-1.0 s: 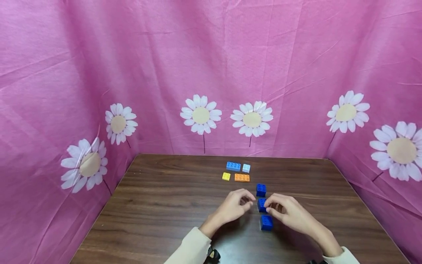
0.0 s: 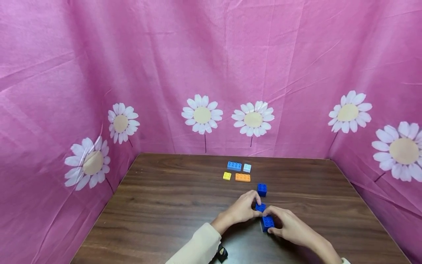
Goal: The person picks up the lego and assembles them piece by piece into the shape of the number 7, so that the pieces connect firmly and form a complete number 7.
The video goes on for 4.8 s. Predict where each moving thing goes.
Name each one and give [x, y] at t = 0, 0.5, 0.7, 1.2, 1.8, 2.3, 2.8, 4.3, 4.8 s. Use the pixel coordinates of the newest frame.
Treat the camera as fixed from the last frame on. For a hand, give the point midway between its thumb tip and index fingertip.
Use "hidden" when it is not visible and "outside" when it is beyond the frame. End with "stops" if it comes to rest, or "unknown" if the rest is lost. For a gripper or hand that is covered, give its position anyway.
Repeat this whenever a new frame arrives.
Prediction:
dark blue square brick: [260, 208] [253, 209] [249, 209] [243, 211] stops
dark blue square brick: [268, 223] [264, 215] [261, 208] [249, 200] [243, 203] stops
left hand: [267, 211] [261, 212] [257, 213] [249, 215] [247, 215] [246, 215] [247, 215] [249, 213] [250, 206]
right hand: [270, 226] [266, 217] [263, 211] [252, 204] [245, 206] [245, 207] [244, 209] [266, 188] [267, 187]

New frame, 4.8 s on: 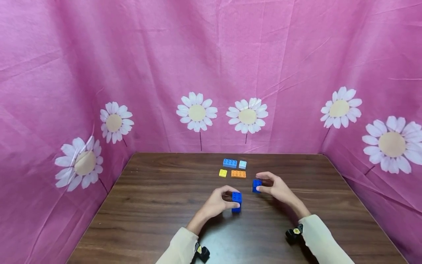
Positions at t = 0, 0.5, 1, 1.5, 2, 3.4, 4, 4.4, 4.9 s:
dark blue square brick: [256, 186] [257, 186] [257, 186] [256, 185] [248, 184] [239, 189] stops
right hand: [262, 183] [259, 186] [259, 187] [258, 185] [250, 185] [240, 190] stops

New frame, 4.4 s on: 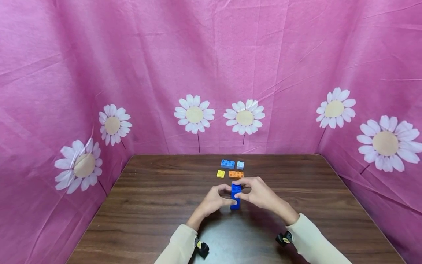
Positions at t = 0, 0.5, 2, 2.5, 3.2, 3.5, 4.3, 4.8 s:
left hand: [242, 200] [241, 200] [244, 188] stops
right hand: [238, 192] [238, 192] [245, 172] [243, 178] [243, 178] [245, 177] [242, 175] [241, 178]

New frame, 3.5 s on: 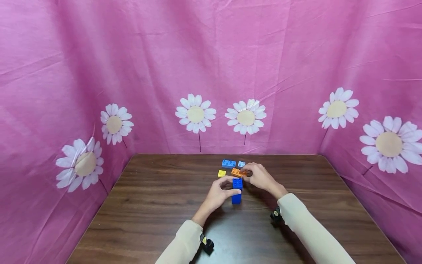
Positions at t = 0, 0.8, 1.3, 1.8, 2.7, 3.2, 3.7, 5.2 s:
dark blue square brick: [237, 201] [237, 200] [237, 201] [236, 200] [236, 201] [236, 201] [236, 201] [262, 193]
dark blue square brick: [237, 194] [237, 194] [237, 195] [237, 195] [237, 195] [237, 195] [237, 195] [263, 187]
dark blue square brick: [237, 184] [237, 184] [237, 185] [237, 186] [237, 189] [237, 188] [237, 189] [265, 182]
orange rectangular plate: [239, 173] [236, 170] [233, 173] [232, 178] [233, 181] [233, 182] [232, 181] [263, 174]
left hand: [244, 187] [244, 187] [244, 188] [244, 186] [244, 187] [244, 187] [244, 187] [235, 187]
right hand: [246, 177] [243, 175] [242, 178] [240, 183] [240, 186] [240, 187] [241, 187] [270, 177]

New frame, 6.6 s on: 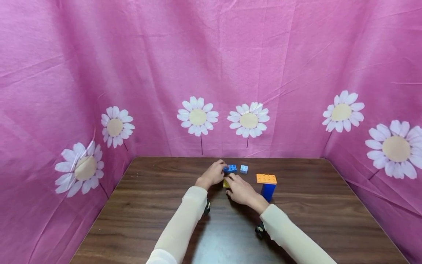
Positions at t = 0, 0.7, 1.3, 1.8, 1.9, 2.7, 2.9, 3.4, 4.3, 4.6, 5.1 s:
yellow square plate: [226, 183] [232, 195] [227, 188] [228, 184] [228, 183] [231, 178] stops
light blue rectangular brick: [230, 169] [226, 175] [225, 172] [228, 175] [229, 175] [234, 173] [234, 173] [235, 174] stops
right hand: [229, 188] [236, 199] [231, 190] [233, 186] [234, 185] [239, 180] [239, 180] [238, 182] [238, 175] [236, 178] [235, 178]

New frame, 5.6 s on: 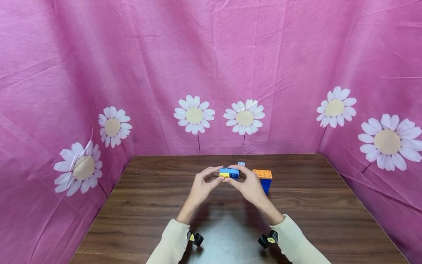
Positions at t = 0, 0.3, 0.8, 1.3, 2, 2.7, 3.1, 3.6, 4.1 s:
dark blue square brick: [264, 193] [264, 193] [264, 193] [264, 193] [264, 193] [262, 194] [262, 194] [258, 195] [246, 197]
dark blue square brick: [266, 188] [266, 188] [266, 188] [266, 188] [266, 188] [262, 188] [263, 188] [259, 188] [246, 190]
dark blue square brick: [266, 182] [266, 182] [266, 182] [266, 182] [265, 182] [263, 181] [263, 181] [259, 182] [247, 183]
orange rectangular plate: [262, 174] [262, 174] [262, 174] [262, 174] [262, 174] [262, 174] [261, 174] [257, 175] [243, 176]
right hand: [231, 175] [231, 175] [231, 176] [229, 177] [255, 168] [268, 175] [267, 175] [263, 177] [248, 179]

